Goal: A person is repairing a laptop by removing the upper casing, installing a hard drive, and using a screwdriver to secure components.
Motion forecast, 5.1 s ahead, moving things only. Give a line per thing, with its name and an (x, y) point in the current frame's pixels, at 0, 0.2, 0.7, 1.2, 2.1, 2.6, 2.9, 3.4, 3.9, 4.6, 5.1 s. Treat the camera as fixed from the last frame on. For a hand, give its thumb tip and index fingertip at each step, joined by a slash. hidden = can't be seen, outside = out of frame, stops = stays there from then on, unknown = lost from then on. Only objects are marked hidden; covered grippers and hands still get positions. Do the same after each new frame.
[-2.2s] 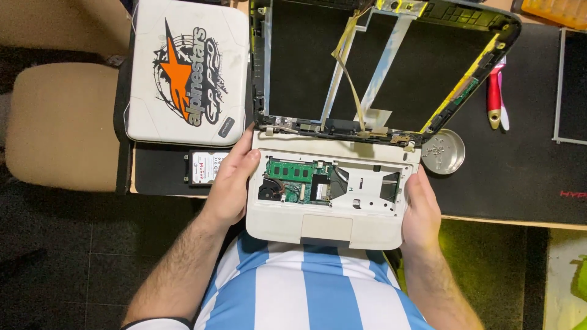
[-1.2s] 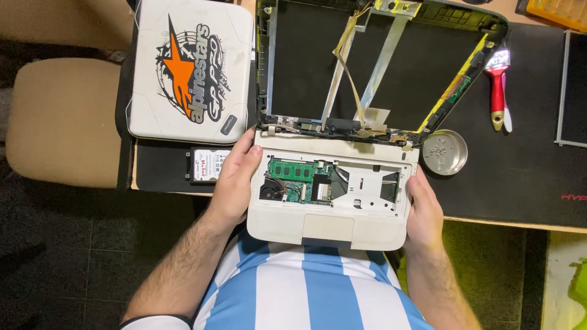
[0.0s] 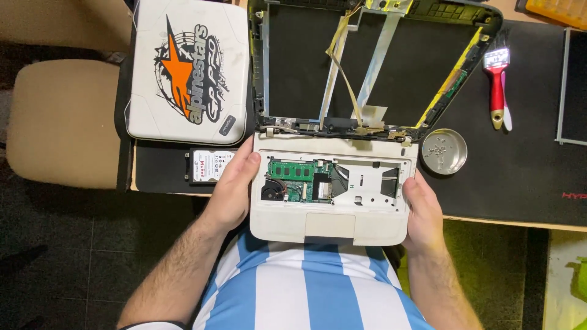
open white laptop: (337, 147) (336, 147) (336, 145) (332, 139) (333, 130) (339, 126) (338, 129) (334, 134) (329, 135) (335, 133) (334, 133)
left hand: (258, 156)/(265, 131) (260, 162)/(267, 136) (257, 161)/(270, 138) (254, 163)/(262, 139) (294, 213)/(267, 142) (265, 186)/(275, 168) (258, 177)/(269, 161) (249, 160)/(258, 138) (258, 144)/(262, 121) (287, 220)/(269, 148) (289, 217)/(270, 159)
right hand: (408, 177)/(395, 155) (408, 178)/(396, 156) (403, 185)/(397, 158) (379, 206)/(379, 165) (367, 209)/(374, 168) (398, 185)/(380, 167) (397, 188)/(382, 168) (404, 180)/(392, 159) (397, 178)/(389, 157) (392, 181)/(391, 158) (370, 226)/(407, 167)

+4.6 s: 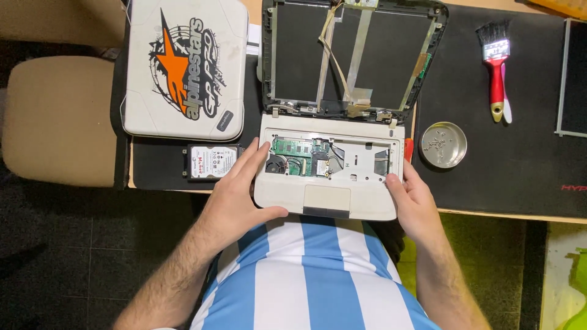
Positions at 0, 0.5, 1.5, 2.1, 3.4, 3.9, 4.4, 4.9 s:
left hand: (287, 215)/(268, 143) (289, 212)/(269, 154) (279, 198)/(271, 144) (276, 199)/(274, 141) (282, 191)/(302, 124) (280, 190)/(282, 123) (279, 190)/(287, 122) (191, 156)/(191, 159)
right hand: (391, 174)/(391, 152) (370, 220)/(407, 160) (375, 206)/(399, 161) (374, 206)/(398, 161) (367, 207)/(375, 134) (366, 208)/(374, 137) (365, 207)/(376, 135) (359, 192)/(361, 166)

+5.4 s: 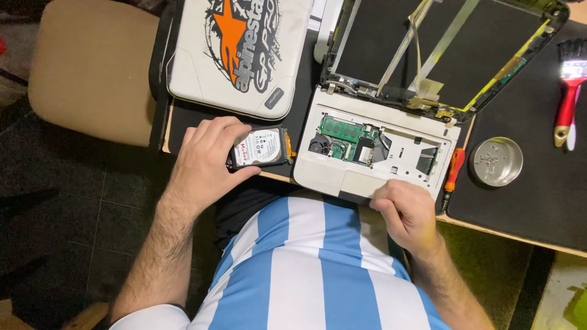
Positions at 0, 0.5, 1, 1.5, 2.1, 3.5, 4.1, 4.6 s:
hard drive in black caddy: (259, 148) (258, 156) (368, 192) (393, 181) (387, 182) (378, 191) (383, 191) (416, 155)
left hand: (250, 170)/(247, 129) (252, 177)/(232, 135) (354, 209)/(364, 169) (359, 201)/(363, 139) (348, 184)/(353, 150) (350, 186)/(360, 162) (355, 189)/(362, 168) (346, 149)/(342, 148)
right hand: (375, 196)/(373, 210) (370, 196)/(381, 201) (359, 215)/(364, 191) (375, 200)/(390, 180) (370, 198)/(387, 178) (367, 212)/(397, 172) (366, 207)/(370, 181) (400, 168)/(401, 148)

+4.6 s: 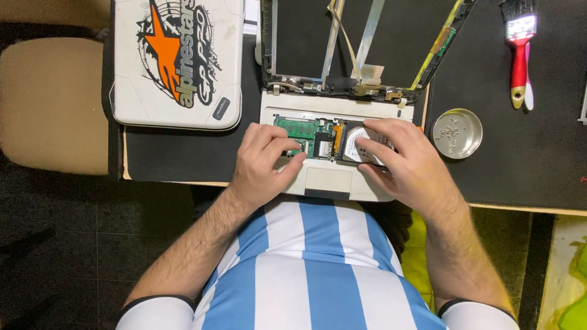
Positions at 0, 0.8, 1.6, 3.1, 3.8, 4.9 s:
left hand: (303, 149)/(298, 148) (303, 151)/(296, 152) (303, 150)/(297, 152) (302, 150)/(297, 152) (303, 150)/(297, 151) (343, 177)/(339, 156)
right hand: (362, 158)/(357, 138) (362, 161)/(352, 141) (361, 153)/(350, 141) (353, 158)/(340, 155) (336, 166)/(335, 151) (388, 147)/(397, 149)

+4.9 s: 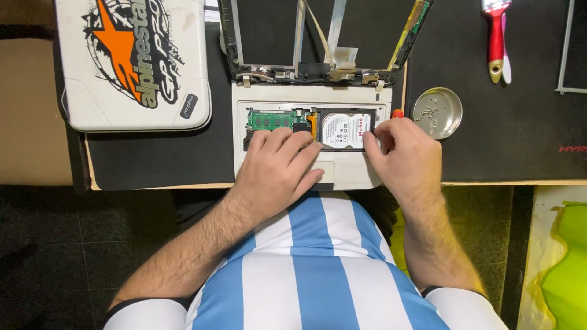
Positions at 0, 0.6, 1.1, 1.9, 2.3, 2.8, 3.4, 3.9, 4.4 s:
hard drive in black caddy: (346, 129) (347, 129) (348, 129) (359, 159) (308, 178) (305, 181) (303, 178) stops
left hand: (325, 168)/(318, 147) (333, 174)/(322, 142) (332, 175)/(320, 151) (336, 184)/(321, 138) (303, 191)/(303, 152) (302, 197)/(301, 156) (301, 195)/(300, 153) stops
right hand: (369, 133)/(379, 133) (380, 129)/(381, 131) (391, 124)/(391, 130) (416, 156)/(415, 160) (340, 133)/(334, 127) (320, 120)/(319, 119) stops

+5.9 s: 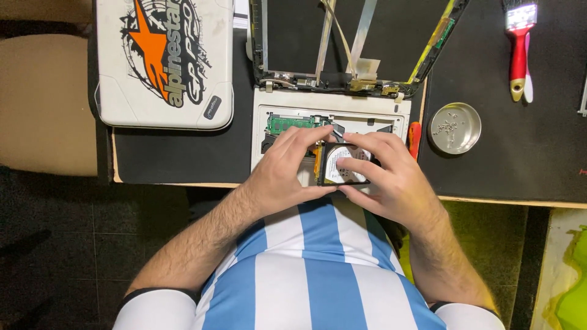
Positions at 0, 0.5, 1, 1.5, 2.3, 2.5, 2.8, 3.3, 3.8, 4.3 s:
hard drive in black caddy: (349, 164) (361, 145) (360, 139) (359, 137) (361, 136) stops
left hand: (337, 186)/(333, 126) (328, 167)/(316, 114) (323, 159)/(318, 122) (324, 159)/(323, 138) (338, 176)/(335, 152) (340, 177)/(336, 152) (343, 184)/(339, 158) (344, 187)/(341, 156) stops
right hand: (342, 179)/(338, 162) (358, 162)/(352, 146) (359, 158)/(351, 142) (359, 154)/(344, 147) (346, 170)/(346, 154) (344, 175)/(347, 155) (360, 176)/(367, 159) (366, 181)/(376, 157) (364, 187)/(374, 159) (366, 188)/(372, 160)

